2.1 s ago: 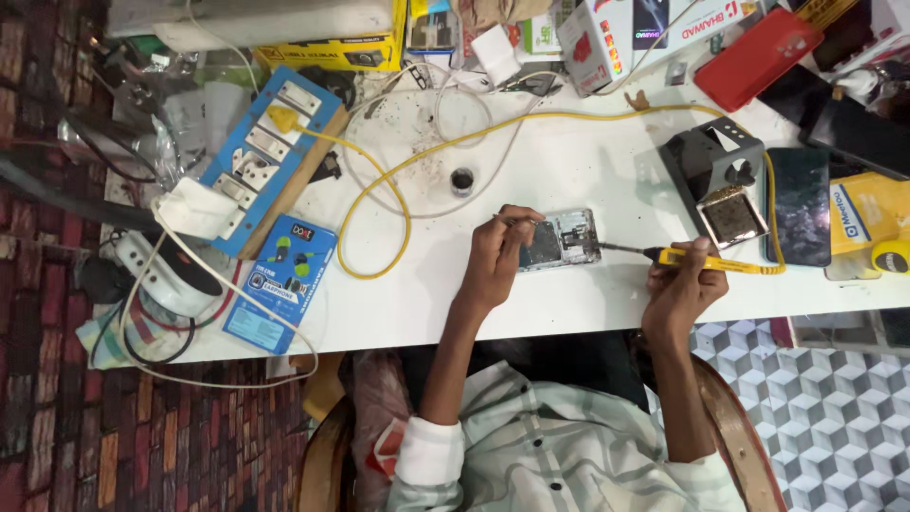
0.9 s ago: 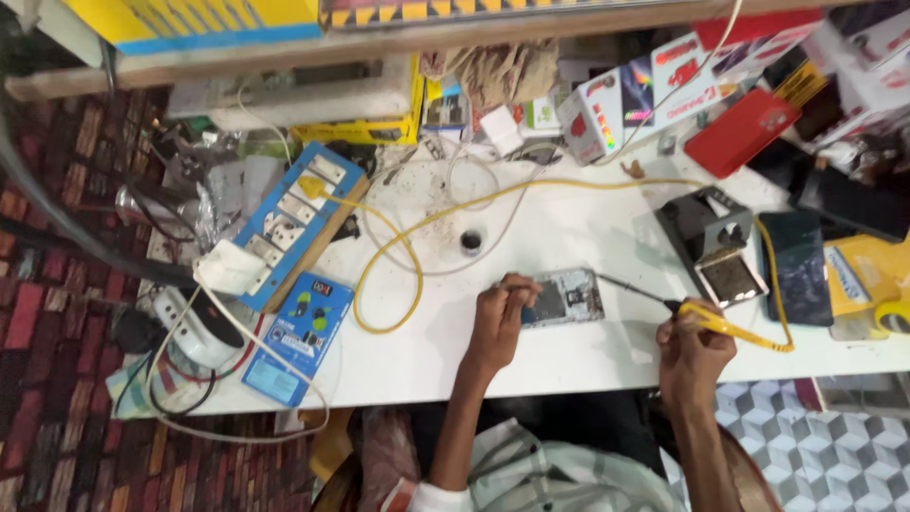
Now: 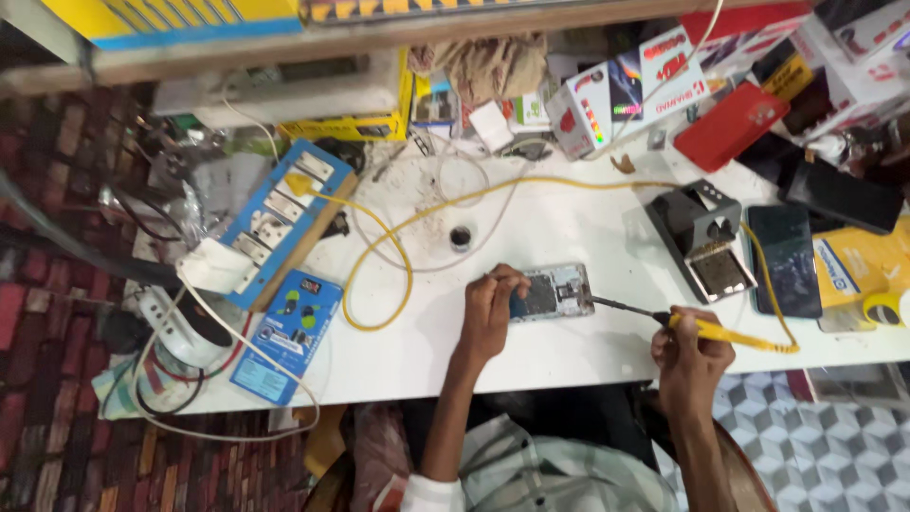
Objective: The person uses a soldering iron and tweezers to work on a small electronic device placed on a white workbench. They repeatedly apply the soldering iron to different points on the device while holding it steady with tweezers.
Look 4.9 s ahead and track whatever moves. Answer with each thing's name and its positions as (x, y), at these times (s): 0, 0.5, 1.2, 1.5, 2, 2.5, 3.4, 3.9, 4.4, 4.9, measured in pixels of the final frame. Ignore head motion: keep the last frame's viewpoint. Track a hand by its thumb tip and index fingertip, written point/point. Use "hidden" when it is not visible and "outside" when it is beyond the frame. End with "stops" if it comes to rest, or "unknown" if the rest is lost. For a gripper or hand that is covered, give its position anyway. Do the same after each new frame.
yellow soldering iron: (684, 324) (657, 322) (652, 320) (649, 317) (657, 318) (645, 316) (656, 318) stops
right hand: (685, 312)/(675, 312) (661, 302)/(647, 316) (655, 300)/(641, 314) (652, 297)/(639, 313) (663, 299)/(650, 316) (646, 297)/(633, 310) (659, 300)/(648, 312) (655, 300)/(642, 310) stops

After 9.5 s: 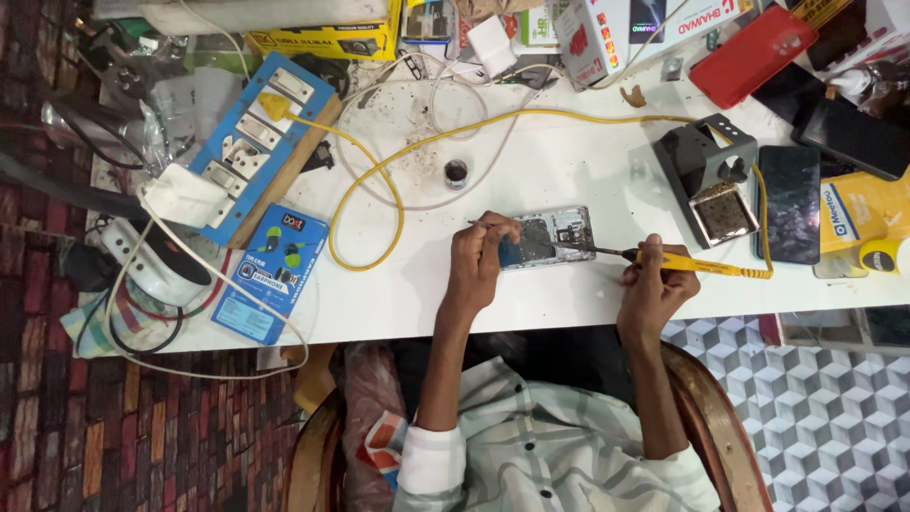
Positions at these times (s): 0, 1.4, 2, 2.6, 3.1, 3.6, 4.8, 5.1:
yellow soldering iron: (653, 257) (651, 263) (653, 265) (654, 267) (651, 261) (650, 263) (635, 276) (629, 279)
right hand: (656, 238)/(642, 254) (655, 240)/(645, 257) (655, 244)/(644, 256) (659, 244)/(646, 259) (655, 242)/(639, 257) (654, 244)/(639, 257) (634, 257)/(628, 269) (629, 259)/(628, 271)

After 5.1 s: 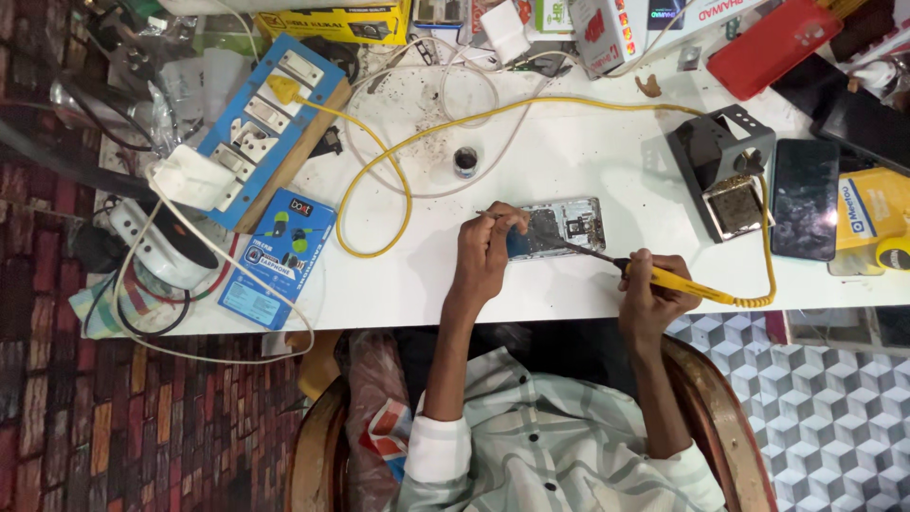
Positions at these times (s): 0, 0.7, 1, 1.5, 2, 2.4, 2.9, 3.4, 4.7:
yellow soldering iron: (643, 272) (644, 276) (639, 277) (647, 277) (648, 278) (635, 281) stops
right hand: (644, 251)/(643, 263) (642, 257)/(641, 267) (638, 257)/(635, 269) (646, 258)/(643, 270) (648, 257)/(646, 269) (633, 261)/(633, 272) (638, 261)/(637, 274) (628, 265)/(629, 279) (639, 263)/(639, 274)

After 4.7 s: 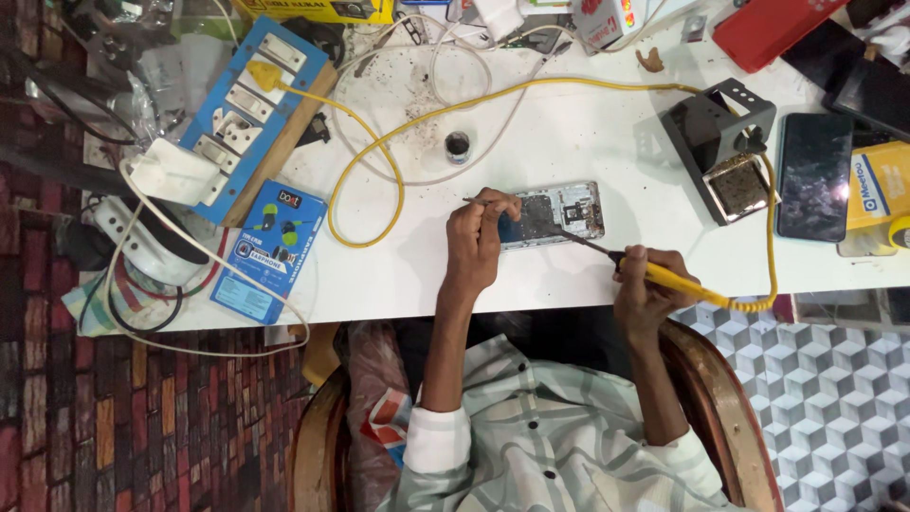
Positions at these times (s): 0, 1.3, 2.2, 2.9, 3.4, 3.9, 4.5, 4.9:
yellow soldering iron: (637, 266) (647, 263) (640, 266) (653, 263) (668, 238) stops
left hand: (499, 196)/(510, 213) (500, 195)/(513, 210) (504, 192)/(516, 210) (506, 195)/(515, 210) (507, 195)/(520, 213) (507, 202)/(523, 217) (508, 199)/(522, 219) (503, 201)/(515, 193)
right hand: (639, 244)/(639, 256) (651, 247)/(649, 256) (644, 247)/(643, 256) (656, 243)/(655, 252) (677, 216)/(655, 228) (672, 211)/(657, 228) stops

